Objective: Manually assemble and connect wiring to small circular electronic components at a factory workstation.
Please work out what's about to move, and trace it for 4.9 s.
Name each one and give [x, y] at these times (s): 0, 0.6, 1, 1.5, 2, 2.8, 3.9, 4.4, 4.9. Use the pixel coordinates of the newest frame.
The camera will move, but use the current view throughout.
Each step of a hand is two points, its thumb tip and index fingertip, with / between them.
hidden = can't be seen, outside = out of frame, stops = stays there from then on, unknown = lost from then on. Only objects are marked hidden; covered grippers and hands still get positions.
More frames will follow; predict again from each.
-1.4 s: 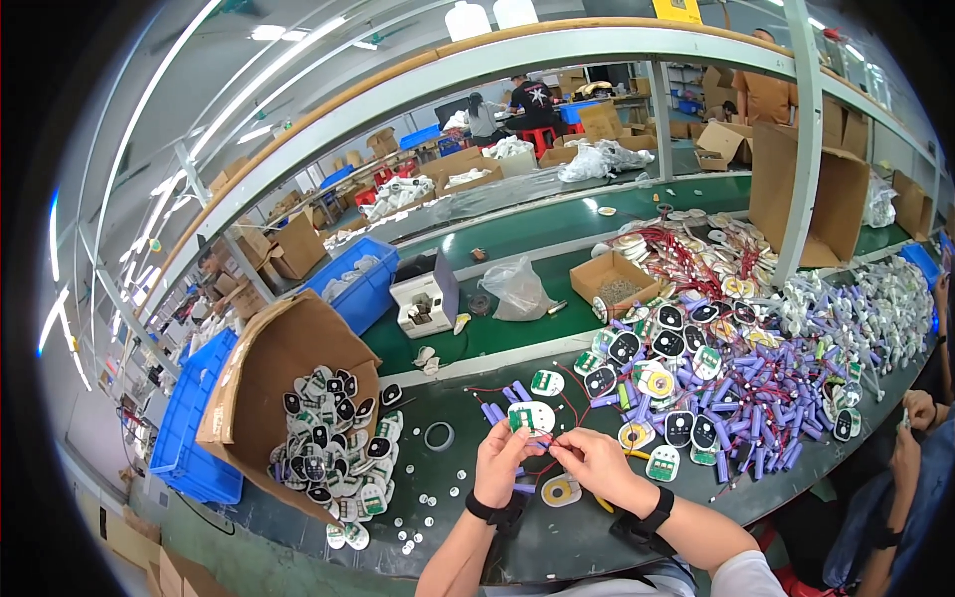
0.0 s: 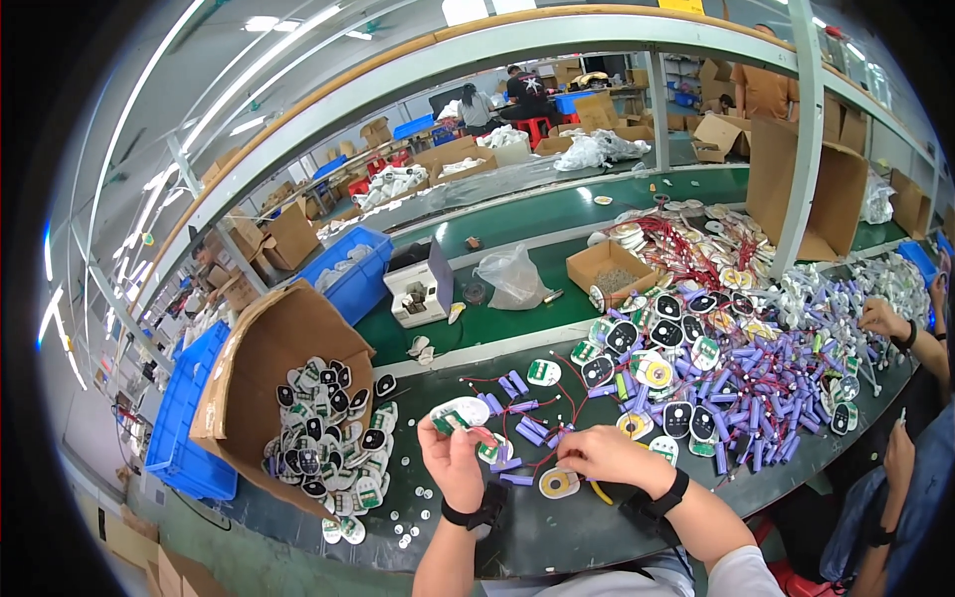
white round circuit board module: [460, 415] [464, 431] [503, 433] [508, 437] [511, 434] [541, 443] [550, 443] stops
yellow and white LED disc with wire: [558, 482] [558, 482] [558, 482] [558, 482] [606, 461] [641, 442] stops
purple battery with red wire: [560, 437] [589, 460] [576, 474] [576, 474] [576, 474] hidden hidden hidden hidden
purple battery with red wire: [516, 479] [509, 496] [520, 493] [535, 489] [531, 491] [551, 481] [567, 482] stops
left hand: [458, 428]/[449, 413] [449, 433]/[466, 417] [491, 434]/[504, 411] [497, 441]/[507, 419] [498, 438]/[497, 413] [541, 446]/[543, 434] [554, 449]/[550, 422] [557, 451]/[555, 436] [557, 451]/[553, 434]
right hand: [562, 465]/[566, 459] [602, 475]/[606, 464] [647, 443]/[660, 437] [626, 441]/[640, 433] [662, 423]/[639, 436] [570, 444]/[565, 438] [574, 445]/[573, 441] [573, 453]/[569, 445] [562, 462]/[563, 457]

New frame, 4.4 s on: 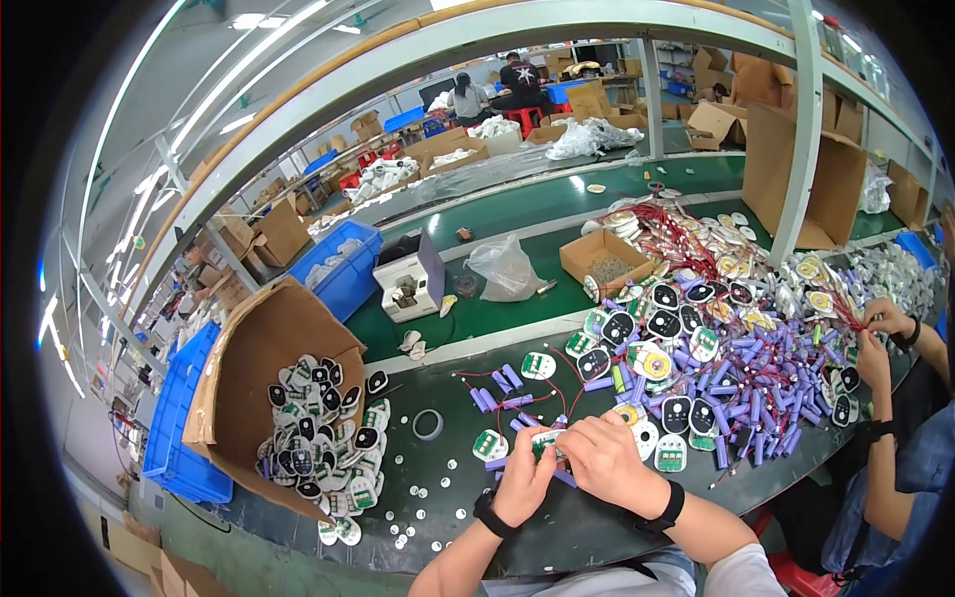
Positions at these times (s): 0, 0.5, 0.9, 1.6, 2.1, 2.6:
white round circuit board module: [546, 442] [547, 440] [529, 430] [519, 419] [649, 366] [776, 300]
yellow and white LED disc with wire: [643, 437] [640, 439] [642, 436] [609, 477] [655, 456] [760, 424]
purple battery with red wire: [567, 478] [564, 474] [561, 471] [558, 458] hidden hidden
left hand: [554, 447]/[552, 432] [553, 448]/[550, 430] [524, 431]/[529, 421] [507, 425]/[518, 410] [517, 428]/[535, 422] [514, 424]/[521, 420]
right hand: [570, 450]/[566, 442] [559, 459]/[560, 454] [560, 440]/[568, 420] [563, 437]/[558, 434] [668, 385]/[671, 388] [796, 299]/[795, 323]

